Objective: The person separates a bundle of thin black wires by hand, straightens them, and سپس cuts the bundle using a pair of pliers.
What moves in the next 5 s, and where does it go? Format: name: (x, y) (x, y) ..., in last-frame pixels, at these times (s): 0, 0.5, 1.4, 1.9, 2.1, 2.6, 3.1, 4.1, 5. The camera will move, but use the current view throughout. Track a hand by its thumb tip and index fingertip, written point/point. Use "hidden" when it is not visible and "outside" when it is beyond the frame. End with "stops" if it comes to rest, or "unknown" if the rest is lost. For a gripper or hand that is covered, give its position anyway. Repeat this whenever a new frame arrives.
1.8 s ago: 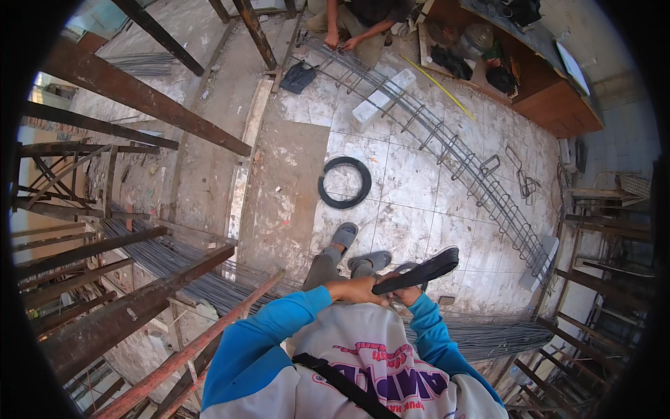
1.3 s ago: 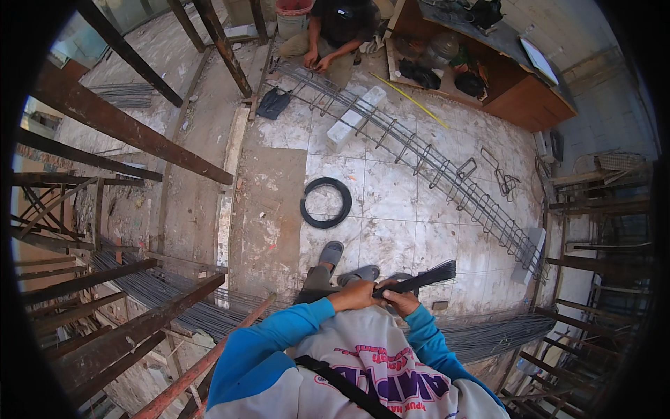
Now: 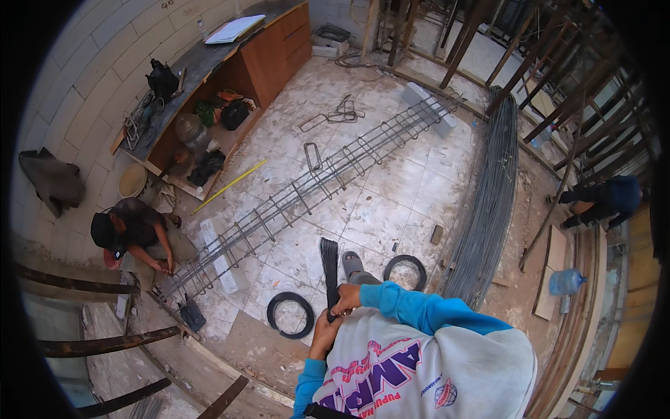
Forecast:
bundle of thin black wires: (332, 293) (316, 244) (267, 207) (266, 195) (247, 194) (237, 200) (236, 204) (192, 220) (169, 216)
left hand: (348, 316)/(343, 313) (321, 262)/(326, 266) (272, 218)/(274, 225) (270, 199)/(274, 211) (256, 196)/(266, 205) (238, 201)/(255, 200) (238, 202)/(253, 204) (195, 221)/(204, 232) (173, 216)/(182, 219)
right hand: (335, 315)/(344, 311) (324, 261)/(327, 259) (281, 221)/(283, 219) (276, 199)/(281, 202) (267, 197)/(265, 196) (254, 193)/(249, 195) (254, 196)/(250, 197) (202, 220)/(206, 222) (176, 213)/(183, 214)

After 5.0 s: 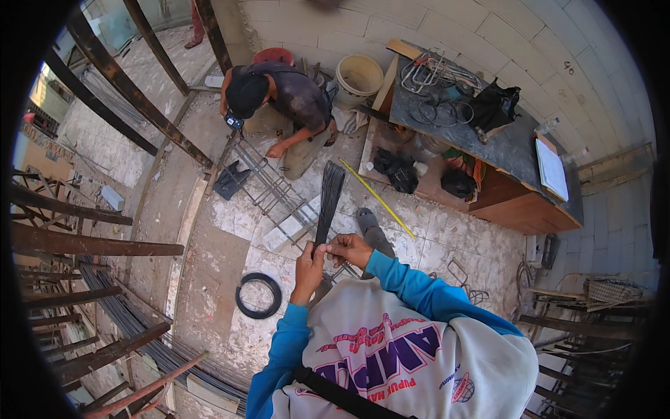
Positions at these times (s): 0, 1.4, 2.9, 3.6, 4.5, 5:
bundle of thin black wires: (322, 230) (360, 148) (329, 217) (317, 214) (268, 265) (285, 253)
red-handled pliers: (423, 61) (423, 61) (442, 49) (369, 176) (311, 261) (323, 251)
left hand: (324, 245)/(324, 251) (368, 158)/(367, 169) (352, 228)/(356, 237) (330, 220)/(340, 228) (277, 274)/(291, 276) (298, 269)/(308, 274)
right hand: (328, 246)/(330, 253) (370, 164)/(369, 170) (438, 55)/(433, 52) (382, 189)/(377, 190) (337, 248)/(317, 247) (348, 240)/(327, 239)

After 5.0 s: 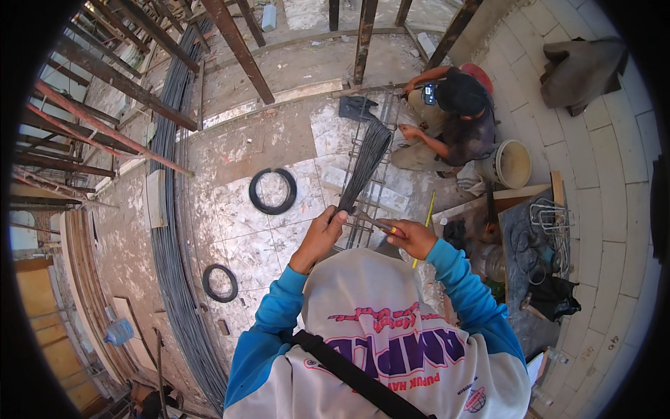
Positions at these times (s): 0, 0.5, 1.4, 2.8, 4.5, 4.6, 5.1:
bundle of thin black wires: (352, 192) (346, 199) (347, 185) (338, 181) (325, 175) (326, 175) (333, 170)
red-handled pliers: (380, 224) (366, 229) (376, 233) (361, 220) (365, 228) (365, 222) (371, 217)
left hand: (346, 212)/(343, 223) (340, 217)/(337, 230) (337, 204)/(346, 211) (334, 200)/(338, 210) (320, 189)/(339, 188) (320, 189)/(340, 188) (327, 182)/(346, 183)
right hand: (394, 240)/(384, 221) (389, 241)/(377, 223) (380, 257)/(383, 254) (371, 236)/(378, 219) (367, 219)/(369, 234) (366, 224)/(369, 232) (370, 227)/(372, 228)

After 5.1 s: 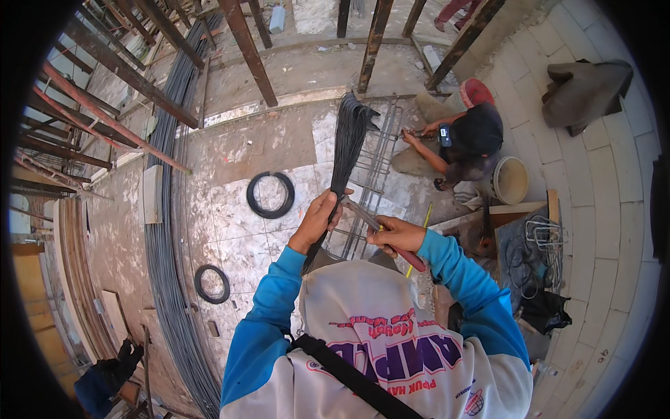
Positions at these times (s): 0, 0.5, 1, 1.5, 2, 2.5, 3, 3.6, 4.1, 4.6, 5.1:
bundle of thin black wires: (340, 180) (345, 185) (351, 190) (350, 196) (259, 148) (273, 185) (302, 242) (258, 242) (248, 200) (309, 253) (301, 308)
red-handled pliers: (381, 230) (378, 237) (373, 252) (378, 247) (370, 221) (334, 222) (335, 245) (285, 260) (293, 263) (344, 293) (309, 331)
left hand: (334, 193)/(352, 194) (339, 194)/(356, 198) (344, 200)/(358, 205) (351, 209)/(357, 209) (282, 147)/(282, 148) (276, 177)/(285, 184) (294, 230)/(300, 236) (255, 231)/(261, 238) (262, 207)/(264, 207) (313, 270)/(309, 256) (296, 322)/(289, 310)
right hand: (374, 239)/(375, 239) (373, 231)/(374, 246) (372, 240)/(363, 263) (377, 251)/(365, 248) (360, 246)/(365, 233) (332, 246)/(345, 226) (339, 266)/(344, 249) (293, 278)/(297, 261) (289, 275)/(300, 263) (326, 285)/(335, 282) (298, 322)/(307, 315)

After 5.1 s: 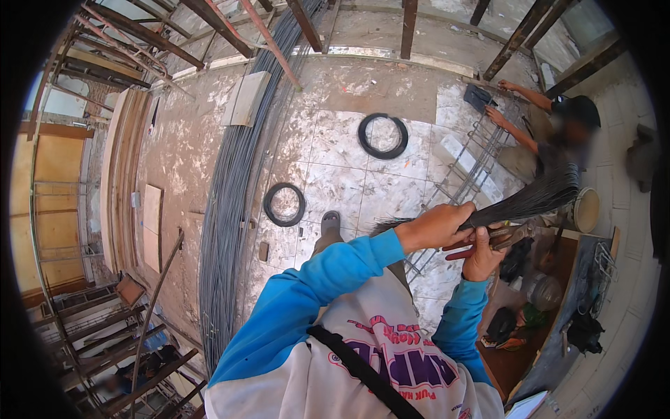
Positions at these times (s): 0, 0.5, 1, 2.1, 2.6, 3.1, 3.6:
bundle of thin black wires: (487, 215) (398, 193) (340, 217) (302, 210) (301, 189) (279, 199) (275, 165)
red-handled pliers: (488, 241) (402, 227) (300, 172) hidden hidden hidden (377, 188)
left hand: (473, 230)/(469, 216) (388, 226)/(382, 212) (324, 253)/(326, 239) (303, 237)/(298, 236) (295, 216)/(295, 217) (282, 225)/(281, 227) (279, 181)/(273, 184)
right hand: (484, 227)/(491, 223) (398, 204)/(406, 192) (292, 175)/(300, 163) (376, 255)/(390, 255) (365, 229)/(374, 232) (355, 246)/(360, 239) (382, 198)/(384, 195)

